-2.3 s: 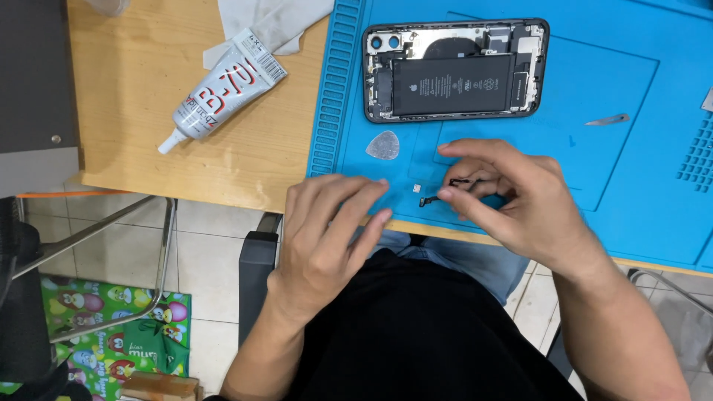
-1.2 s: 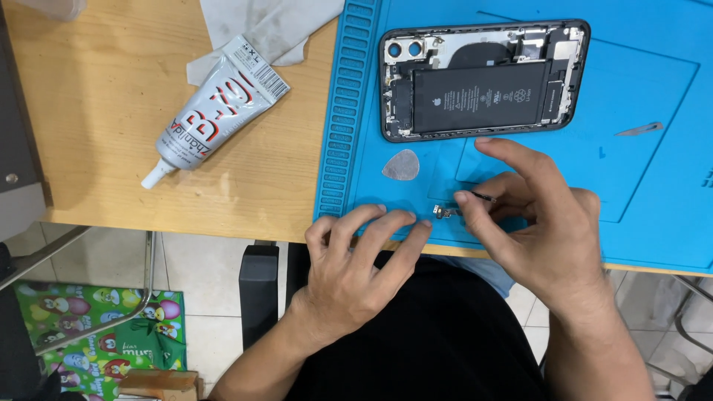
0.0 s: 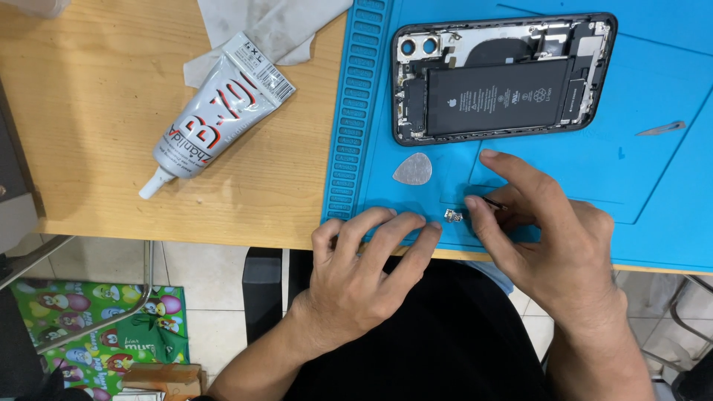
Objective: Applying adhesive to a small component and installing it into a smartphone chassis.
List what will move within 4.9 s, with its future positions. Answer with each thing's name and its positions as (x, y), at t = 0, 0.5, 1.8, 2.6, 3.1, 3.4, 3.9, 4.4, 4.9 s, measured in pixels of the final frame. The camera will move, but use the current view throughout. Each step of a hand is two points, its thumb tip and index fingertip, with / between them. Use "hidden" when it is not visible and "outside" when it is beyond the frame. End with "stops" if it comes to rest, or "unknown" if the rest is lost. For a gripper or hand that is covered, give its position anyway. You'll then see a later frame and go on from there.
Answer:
black flex cable: (468, 208) (464, 211) (523, 244) (532, 248) (520, 243) (509, 237) (493, 229) (521, 239) (560, 261)
tiny silver metal piece: (449, 214) (449, 214) (449, 214) hidden hidden (443, 228) (449, 231) hidden hidden
left hand: (431, 226)/(435, 230) (430, 224)/(433, 229) (506, 274)/(504, 261) (441, 208)/(465, 219) (437, 223)/(446, 228) (430, 244)/(440, 238) (432, 233)/(436, 229) (462, 254)/(465, 253) (531, 264)/(535, 253)
right hand: (472, 199)/(490, 161) (470, 204)/(483, 167) (509, 244)/(542, 205) (531, 249)/(527, 251) (514, 249)/(514, 251) (508, 248)/(503, 245) (486, 232)/(502, 238) (522, 240)/(524, 236) (554, 261)/(558, 257)

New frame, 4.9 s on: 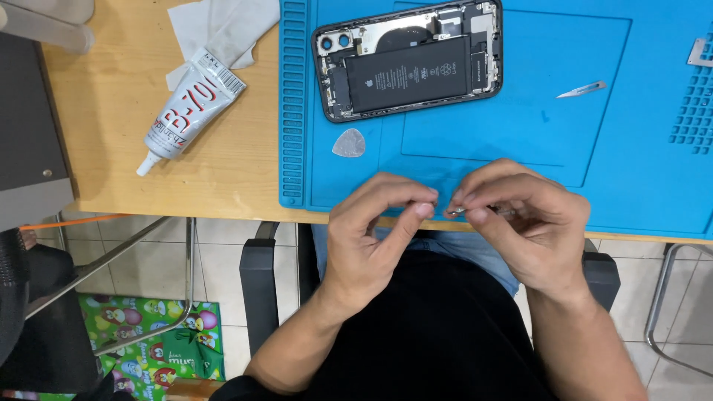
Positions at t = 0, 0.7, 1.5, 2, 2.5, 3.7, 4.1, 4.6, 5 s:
black flex cable: (470, 208) (474, 185) (469, 187) (470, 187) (463, 190) (383, 178) (314, 202) (430, 202) (488, 179)
open smartphone chassis with battery: (408, 60) (408, 60) (408, 60) (408, 60) (408, 60) (408, 60) (404, 72) (502, 170) (500, 171)
left hand: (429, 205)/(434, 196) (439, 191)/(443, 181) (436, 191)/(442, 178) (442, 192)/(442, 182) (440, 194)/(436, 183) (356, 193)/(323, 157) (293, 219)/(257, 191) (408, 204)/(387, 169) (471, 180)/(463, 138)
right hand: (466, 209)/(467, 205) (461, 186)/(473, 183) (456, 184)/(467, 184) (456, 185)/(468, 184) (455, 198)/(472, 171) (469, 117)/(493, 54) (428, 125)/(404, 16) (512, 217)/(522, 142) (522, 198)/(537, 109)

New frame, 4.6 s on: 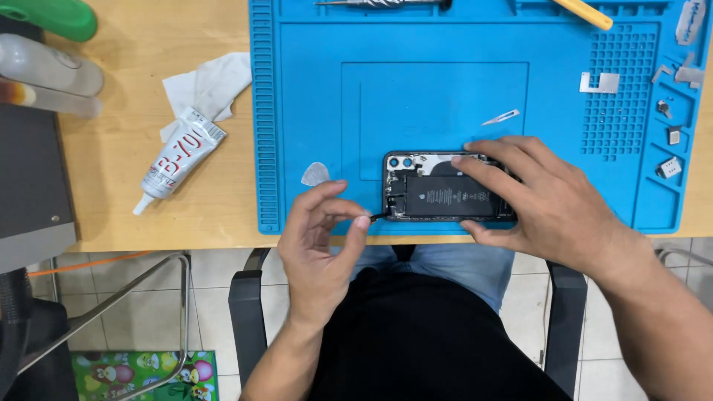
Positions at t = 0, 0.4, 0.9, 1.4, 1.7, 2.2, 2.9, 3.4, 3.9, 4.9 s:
black flex cable: (382, 214) (425, 190) (426, 166) (414, 165) (413, 164) (429, 159) (415, 161) (409, 164) (407, 163) (403, 164)
left hand: (364, 217)/(344, 189) (412, 192)/(400, 159) (416, 171)/(417, 149) (395, 163)/(403, 148) (394, 163)/(405, 148) (396, 166)/(420, 157) (401, 175)/(417, 163) (391, 183)/(417, 167) stops
right hand: (463, 225)/(458, 160) (455, 204)/(453, 132) (436, 168)/(428, 129) (425, 161)/(429, 156) (426, 153)/(429, 157) (437, 149)/(441, 145) (427, 164)/(425, 151) (431, 161)/(431, 164) (426, 164)/(429, 167) (427, 174)/(415, 162)

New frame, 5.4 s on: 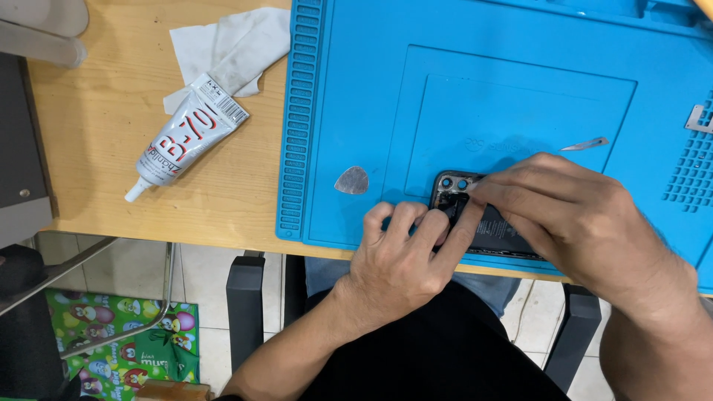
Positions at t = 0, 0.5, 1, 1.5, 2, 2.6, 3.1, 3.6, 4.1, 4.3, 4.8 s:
left hand: (447, 211)/(478, 202) (472, 212)/(481, 197) (471, 209)/(479, 196) (443, 218)/(445, 201) (429, 215)/(443, 191) (436, 215)/(447, 190) (431, 213)/(446, 189) (435, 225)/(441, 202) (432, 237)/(442, 209) (433, 236)/(441, 208) (426, 223)/(443, 197)
right hand: (493, 213)/(475, 192) (490, 206)/(474, 172) (493, 198)/(485, 176) (490, 199)/(483, 177) (491, 202)/(477, 179) (495, 191)/(497, 169) (483, 193)/(479, 179) (484, 193)/(469, 180) (478, 199)/(469, 185) (477, 192)/(472, 186) (482, 192)/(473, 189)

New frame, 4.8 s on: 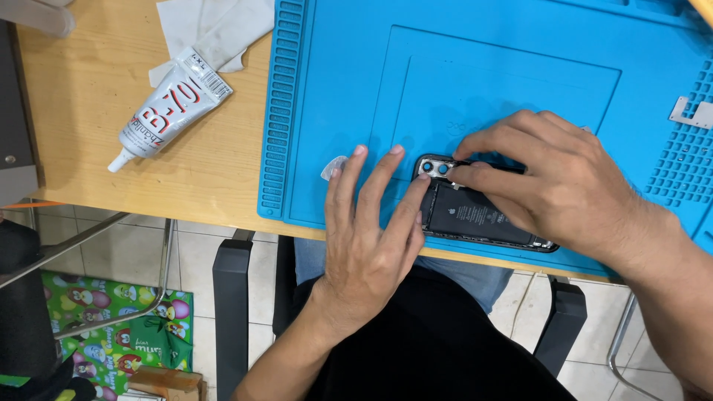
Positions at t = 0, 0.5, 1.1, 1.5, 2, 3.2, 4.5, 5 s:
left hand: (409, 204)/(427, 176) (406, 209)/(429, 180) (408, 207)/(428, 183) (406, 194)/(425, 174) (422, 183)/(431, 176) (389, 203)/(418, 190) (357, 169)/(350, 144) (345, 169)/(346, 147)
right hand: (466, 174)/(458, 170) (473, 176)/(458, 171) (473, 174)/(458, 174) (481, 174)/(459, 167) (467, 179)/(464, 165) (468, 179)/(436, 173) outside outside

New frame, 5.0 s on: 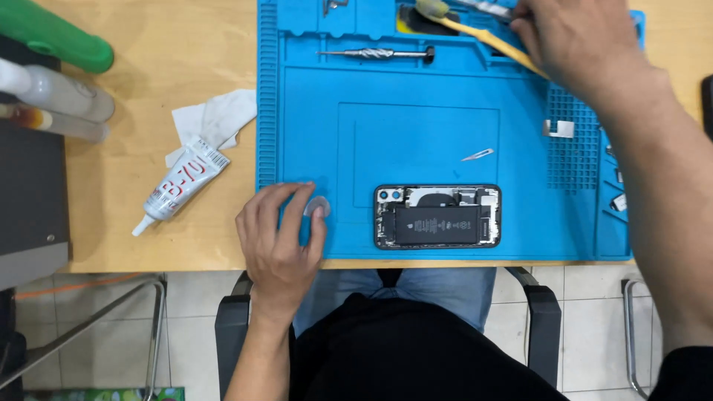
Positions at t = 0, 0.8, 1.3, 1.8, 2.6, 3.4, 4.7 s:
long metal tweezers: (496, 10) (483, 193) (457, 197) (454, 197) (455, 196) (458, 193) (459, 190)
left hand: (313, 204)/(311, 187) (384, 223)/(384, 217) (382, 224)/(380, 224) (381, 220)/(377, 225) (380, 221)/(377, 224) (377, 217)/(378, 203) (360, 213)/(365, 200)
right hand: (513, 22)/(520, 12) (467, 205)/(459, 182) (437, 208)/(431, 202) (427, 208)/(421, 205) (425, 207)/(420, 203) (432, 203)/(425, 201) (430, 199)/(425, 200)

